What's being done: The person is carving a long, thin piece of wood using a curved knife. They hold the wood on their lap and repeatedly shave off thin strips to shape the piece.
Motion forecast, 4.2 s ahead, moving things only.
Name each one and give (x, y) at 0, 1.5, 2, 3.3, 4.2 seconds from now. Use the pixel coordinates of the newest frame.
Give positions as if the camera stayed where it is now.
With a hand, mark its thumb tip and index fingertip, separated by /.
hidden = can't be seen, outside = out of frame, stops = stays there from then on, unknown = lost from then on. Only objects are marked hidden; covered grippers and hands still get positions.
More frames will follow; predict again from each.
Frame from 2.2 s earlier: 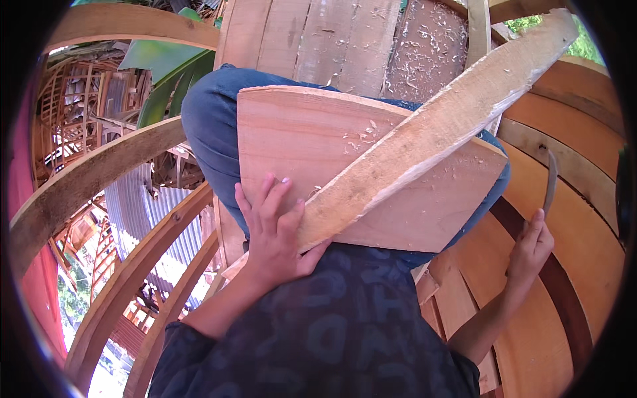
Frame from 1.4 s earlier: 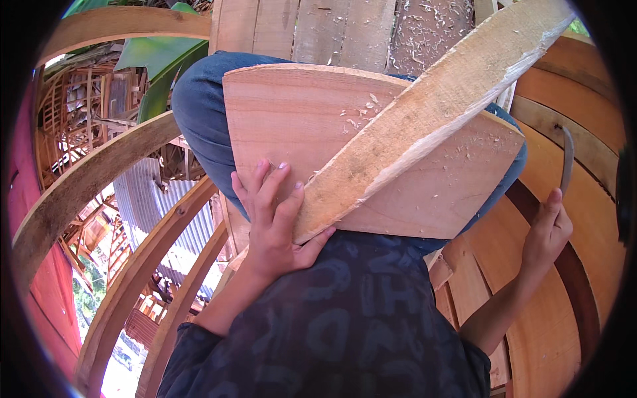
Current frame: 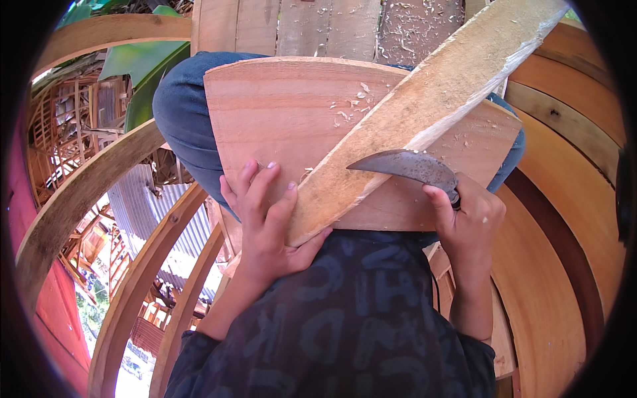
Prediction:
long thin piece of wood: (410, 114) (450, 71) (479, 134) (522, 116) (464, 52)
curved knife: (418, 168) (537, 59) (561, 113) (594, 146) (420, 157)
left hand: (322, 228)/(296, 189) (316, 226)/(292, 188) (326, 256)/(337, 191) (372, 229)/(350, 172) (366, 210)/(360, 150)
right hand: (416, 186)/(455, 202) (481, 58)/(505, 98) (518, 120)/(505, 84) (562, 118)/(557, 158) (418, 179)/(454, 189)

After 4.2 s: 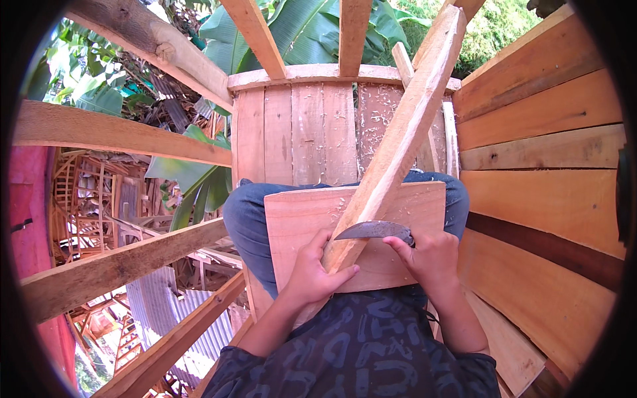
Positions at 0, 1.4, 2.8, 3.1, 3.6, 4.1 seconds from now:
long thin piece of wood: (393, 159) (394, 166) (391, 176) (373, 172) (380, 175) (383, 178)
curved knife: (383, 231) (394, 219) (385, 247) (373, 236) (445, 206) (436, 181)
left hand: (357, 270)/(347, 236) (358, 270)/(346, 236) (355, 275)/(344, 245) (351, 267)/(339, 239) (352, 274)/(340, 246) (354, 274)/(341, 245)
right hand: (382, 242)/(414, 244) (398, 219)/(429, 225) (391, 251)/(419, 255) (368, 247)/(405, 244) (441, 216)/(453, 232) (443, 194)/(460, 212)

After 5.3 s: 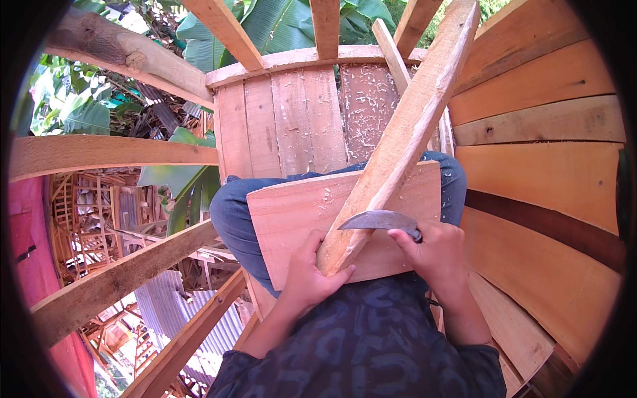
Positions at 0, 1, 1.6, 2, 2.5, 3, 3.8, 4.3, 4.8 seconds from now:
long thin piece of wood: (396, 154) (382, 150) (381, 143) (393, 147) (385, 149) (398, 160) (389, 141) (379, 151) (386, 167)
curved knife: (388, 221) (380, 209) (398, 188) (468, 161) (392, 210) (502, 134) (453, 166) (431, 174) (428, 170)
left hand: (350, 268)/(336, 239) (348, 265)/(332, 238) (348, 261)/(332, 235) (350, 265)/(334, 239) (354, 258)/(332, 236) (353, 263)/(333, 241) (347, 266)/(329, 240) (320, 263)/(298, 240) (319, 266)/(303, 240)
right hand: (398, 228)/(428, 232) (382, 223)/(415, 221) (393, 196)/(427, 195) (467, 173)/(477, 196) (391, 221)/(425, 223) (489, 146)/(491, 176) (448, 196)/(452, 188) (430, 211)/(428, 196) (434, 208)/(433, 192)

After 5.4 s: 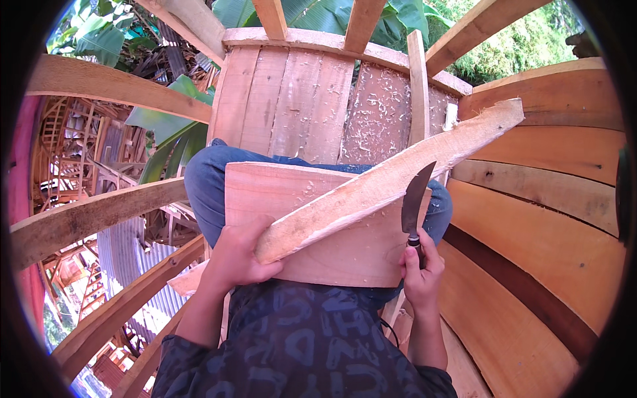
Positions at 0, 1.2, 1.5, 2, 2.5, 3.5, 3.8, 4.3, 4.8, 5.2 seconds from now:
long thin piece of wood: (378, 187) (378, 188) (381, 183) (380, 180) (380, 181) (367, 163) (368, 158) (371, 153) (372, 163) (372, 169)
curved knife: (411, 209) (411, 206) (456, 208) (432, 205) (416, 205) (387, 207) (390, 211) (436, 203) (471, 205) (447, 207)
right hand: (407, 247)/(409, 230) (413, 239)/(407, 223) (449, 236)/(430, 218) (418, 240)/(415, 223) (426, 240)/(422, 221) (399, 244)/(386, 230) (403, 246)/(382, 242) (426, 239)/(411, 228) (454, 236)/(440, 221) (417, 249)/(414, 234)

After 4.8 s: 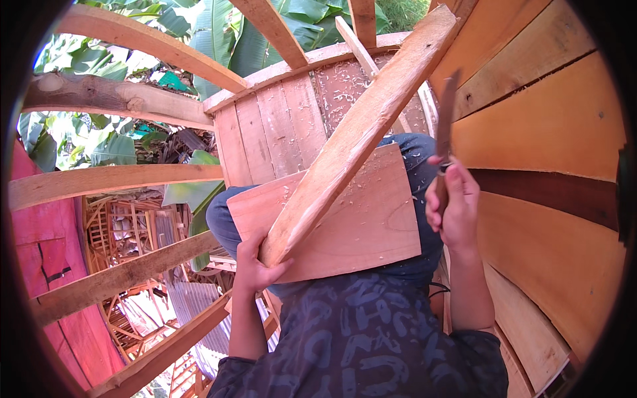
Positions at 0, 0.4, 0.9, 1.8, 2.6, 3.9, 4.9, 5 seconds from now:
long thin piece of wood: (348, 147) (350, 152) (352, 154) (355, 157) (355, 165) (358, 164) (353, 171) (352, 173)
curved knife: (444, 134) (421, 150) (373, 184) (398, 160) (434, 136) (436, 129) (370, 174) (369, 175)
right hand: (440, 175)/(423, 167) (407, 204)/(404, 192) (400, 213)/(395, 198) (420, 191)/(410, 178) (447, 169)/(430, 160) (442, 159)/(423, 153) (383, 206)/(378, 193) (386, 204)/(381, 191)

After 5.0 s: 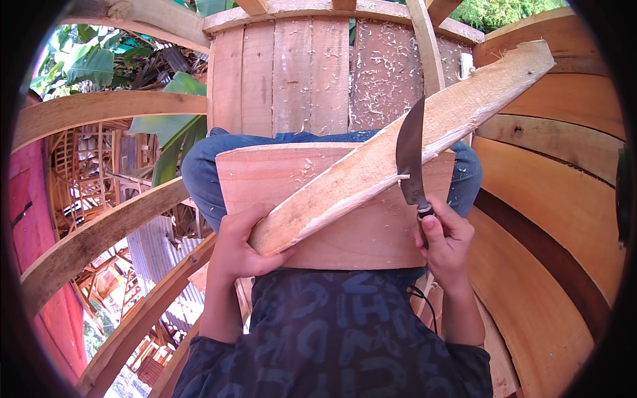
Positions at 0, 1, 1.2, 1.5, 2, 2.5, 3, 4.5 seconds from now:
long thin piece of wood: (382, 159) (391, 163) (395, 159) (387, 154) (382, 156) (378, 160) (379, 159) hidden
curved knife: (410, 174) (424, 184) (470, 163) (433, 177) (411, 179) (415, 183) (413, 176) (481, 160)
left hand: (287, 252)/(279, 211) (298, 257)/(280, 224) (298, 256)/(282, 220) (298, 252)/(287, 214) (298, 250)/(290, 219) stops
right hand: (423, 217)/(417, 196) (441, 211)/(407, 212) (474, 196)/(442, 189) (448, 214)/(436, 199) (433, 214)/(420, 202) (441, 210)/(411, 212) (450, 199)/(434, 187) (481, 193)/(448, 184)

